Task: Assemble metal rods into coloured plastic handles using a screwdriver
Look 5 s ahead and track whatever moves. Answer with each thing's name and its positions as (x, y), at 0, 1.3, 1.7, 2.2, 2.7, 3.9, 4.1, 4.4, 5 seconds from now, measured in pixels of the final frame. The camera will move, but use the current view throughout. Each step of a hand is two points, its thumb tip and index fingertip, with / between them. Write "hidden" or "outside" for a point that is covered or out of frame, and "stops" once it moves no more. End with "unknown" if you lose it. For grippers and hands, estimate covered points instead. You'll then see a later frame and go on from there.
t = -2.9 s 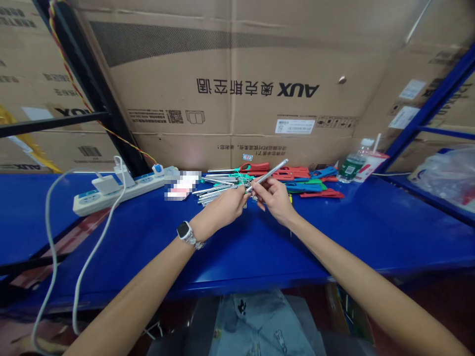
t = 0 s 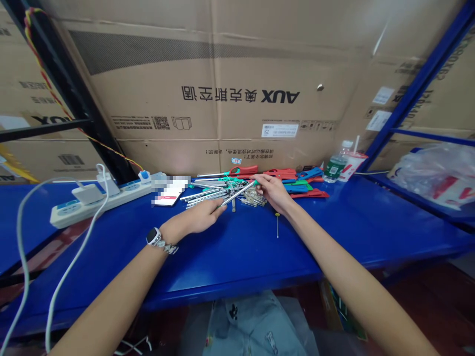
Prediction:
green plastic handle with metal rod: (221, 205) (233, 196) (230, 197) (244, 187) (241, 191) (226, 188) (227, 190) (232, 191) (224, 225)
left hand: (228, 206)/(223, 215) (231, 208)/(232, 200) (232, 209)/(233, 191) (229, 204)/(224, 202) (241, 214)/(228, 223) (241, 200)/(230, 216) (242, 200)/(231, 217) (250, 203)/(241, 215) (216, 189)/(203, 213)
right hand: (254, 176)/(256, 182) (233, 193)/(233, 194) (222, 198)/(227, 199) (252, 177)/(256, 178) (247, 178)/(249, 181) (223, 148)/(222, 173) (224, 149)/(222, 173) (226, 180)/(226, 190) (234, 219)/(231, 215)

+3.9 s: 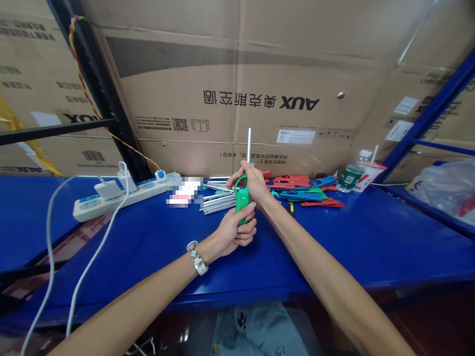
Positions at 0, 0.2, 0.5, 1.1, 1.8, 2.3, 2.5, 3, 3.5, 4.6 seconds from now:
green plastic handle with metal rod: (243, 192) (243, 194) (248, 195) (236, 229) (255, 223) (228, 227) (228, 227) (228, 227) (228, 227) (246, 226)
black and yellow screwdriver: (292, 208) (292, 208) (292, 208) (292, 208) (299, 216) (262, 181) (254, 178) (260, 191) (277, 186) (284, 185)
left hand: (261, 205)/(248, 220) (262, 205)/(248, 221) (268, 209)/(257, 220) (236, 193)/(221, 216) (274, 227)/(267, 219) (242, 195)/(237, 211) (234, 195)/(227, 208) (234, 199)/(232, 206) (245, 212)/(242, 209) (253, 213)/(254, 216)
right hand: (244, 152)/(240, 176) (246, 153)/(240, 177) (245, 184)/(243, 194) (249, 224)/(244, 220) (287, 214)/(292, 206) (255, 186)/(259, 179) (242, 183)/(248, 181) (246, 193)/(250, 193) (261, 187)/(263, 187) (262, 189)/(264, 183)

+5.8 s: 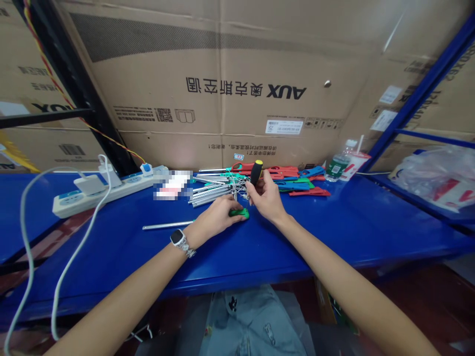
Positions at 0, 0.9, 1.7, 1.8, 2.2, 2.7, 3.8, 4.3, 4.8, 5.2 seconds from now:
black and yellow screwdriver: (255, 176) (249, 177) (250, 174) (251, 173) (250, 173) (242, 173) (254, 175) (257, 175) (257, 180) (252, 179)
left hand: (246, 216)/(245, 214) (250, 177)/(243, 174) (268, 168)/(254, 168) (265, 167)/(260, 170) (268, 167)/(255, 167) (262, 165)/(252, 165) (267, 171)/(260, 169) (256, 174)/(257, 172) (244, 217)/(242, 212) (243, 216)/(244, 212)
right hand: (244, 183)/(253, 183) (237, 186)/(248, 192) (235, 191)/(252, 192) unknown

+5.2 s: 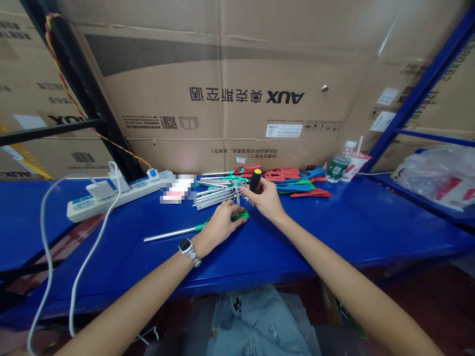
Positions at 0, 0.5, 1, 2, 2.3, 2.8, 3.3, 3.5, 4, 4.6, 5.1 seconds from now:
green plastic handle with metal rod: (232, 218) (232, 218) (231, 217) (236, 219) (238, 219) (246, 186) (238, 169) (238, 170) (241, 169) (239, 174) (239, 174)
black and yellow screwdriver: (255, 182) (253, 182) (253, 181) (281, 197) (278, 205) (280, 212) stops
left hand: (246, 218)/(247, 214) (249, 219)/(248, 215) (249, 218)/(248, 215) (247, 225)/(246, 210) (238, 224)/(236, 219) (244, 192)/(245, 184) (224, 171)/(226, 173) (223, 173)/(225, 175) (225, 169)/(227, 171) (277, 191)/(278, 186) (269, 185)/(270, 179)
right hand: (238, 189)/(250, 191) (241, 193)/(251, 192) (243, 192)/(249, 194) (274, 196)/(286, 207) (275, 206)/(284, 214) (252, 195)/(249, 190) (253, 173)/(251, 168) (253, 174)/(251, 168) (260, 172)/(257, 169) (289, 191)/(285, 186) (281, 187)/(276, 180)

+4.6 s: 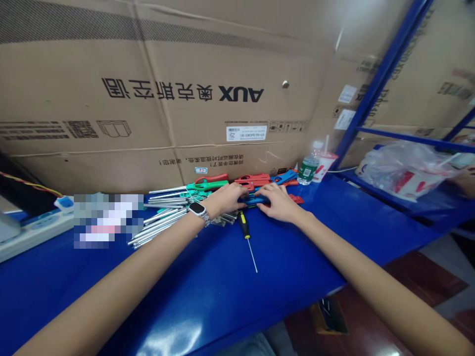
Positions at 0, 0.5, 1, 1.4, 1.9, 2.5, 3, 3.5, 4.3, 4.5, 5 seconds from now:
blue plastic handle half: (256, 200) (244, 198) (188, 255) (182, 262) (182, 262) (173, 256) (159, 293) stops
blue plastic handle half: (256, 196) (244, 194) (190, 247) (186, 245) (188, 238) (205, 228) (215, 193) hidden hidden hidden hidden
left hand: (245, 205)/(247, 199) (234, 201)/(235, 194) (192, 264)/(189, 246) (181, 247)/(183, 249) (179, 249)/(182, 231) (173, 257)/(172, 255) (179, 231)/(182, 229) (170, 211)/(178, 211) (176, 212)/(180, 214) (181, 217)/(184, 212) (182, 204)/(183, 194)
right hand: (259, 204)/(254, 198) (249, 203)/(242, 194) (190, 265)/(176, 247) (196, 248)/(189, 242) (203, 231)/(202, 227) (216, 236)/(209, 223) (213, 196)/(213, 189) (208, 210)/(210, 206) (198, 226)/(206, 223) (203, 213)/(208, 215) (201, 195)/(205, 197)

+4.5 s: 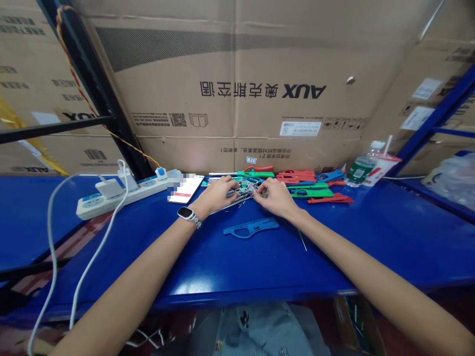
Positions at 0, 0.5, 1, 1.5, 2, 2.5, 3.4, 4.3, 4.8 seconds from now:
metal rod with white wires: hidden (239, 174) (238, 170) (208, 162) (224, 204) (225, 206) (189, 226) stops
left hand: (237, 193)/(238, 190) (239, 183)/(239, 175) (236, 171)/(240, 170) (238, 180)/(247, 162) (232, 209)/(229, 213) (230, 209)/(225, 218) (250, 230)/(248, 221) (249, 221)/(245, 229) (254, 231)/(247, 224)
right hand: (254, 193)/(258, 195) (263, 174)/(261, 178) (270, 184)/(270, 184) (270, 195)/(270, 190) (263, 211)/(258, 211) (251, 221)/(253, 217) (254, 227)/(253, 226) (257, 225)/(256, 223) (259, 228)/(258, 228)

